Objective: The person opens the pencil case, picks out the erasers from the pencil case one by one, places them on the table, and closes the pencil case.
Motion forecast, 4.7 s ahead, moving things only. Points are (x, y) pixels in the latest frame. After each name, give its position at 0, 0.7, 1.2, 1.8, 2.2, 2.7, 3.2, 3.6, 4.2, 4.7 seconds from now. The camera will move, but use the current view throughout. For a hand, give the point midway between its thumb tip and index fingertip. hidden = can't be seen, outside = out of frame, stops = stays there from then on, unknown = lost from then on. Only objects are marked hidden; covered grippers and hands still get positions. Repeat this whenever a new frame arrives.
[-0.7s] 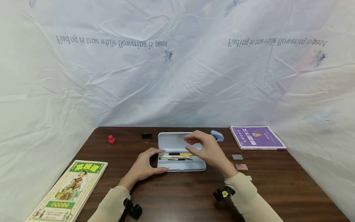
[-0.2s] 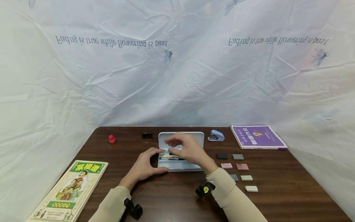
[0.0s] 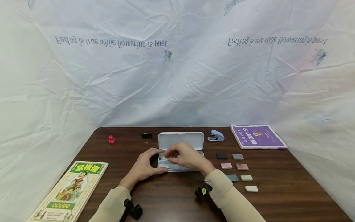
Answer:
small pale eraser: (164, 165) (165, 165) (166, 165) (186, 153) (218, 156) (238, 178) (236, 188) stops
right hand: (166, 160) (165, 169) (166, 167) (184, 155) (216, 160) (236, 181) (236, 191) (234, 187) (209, 150) (203, 140)

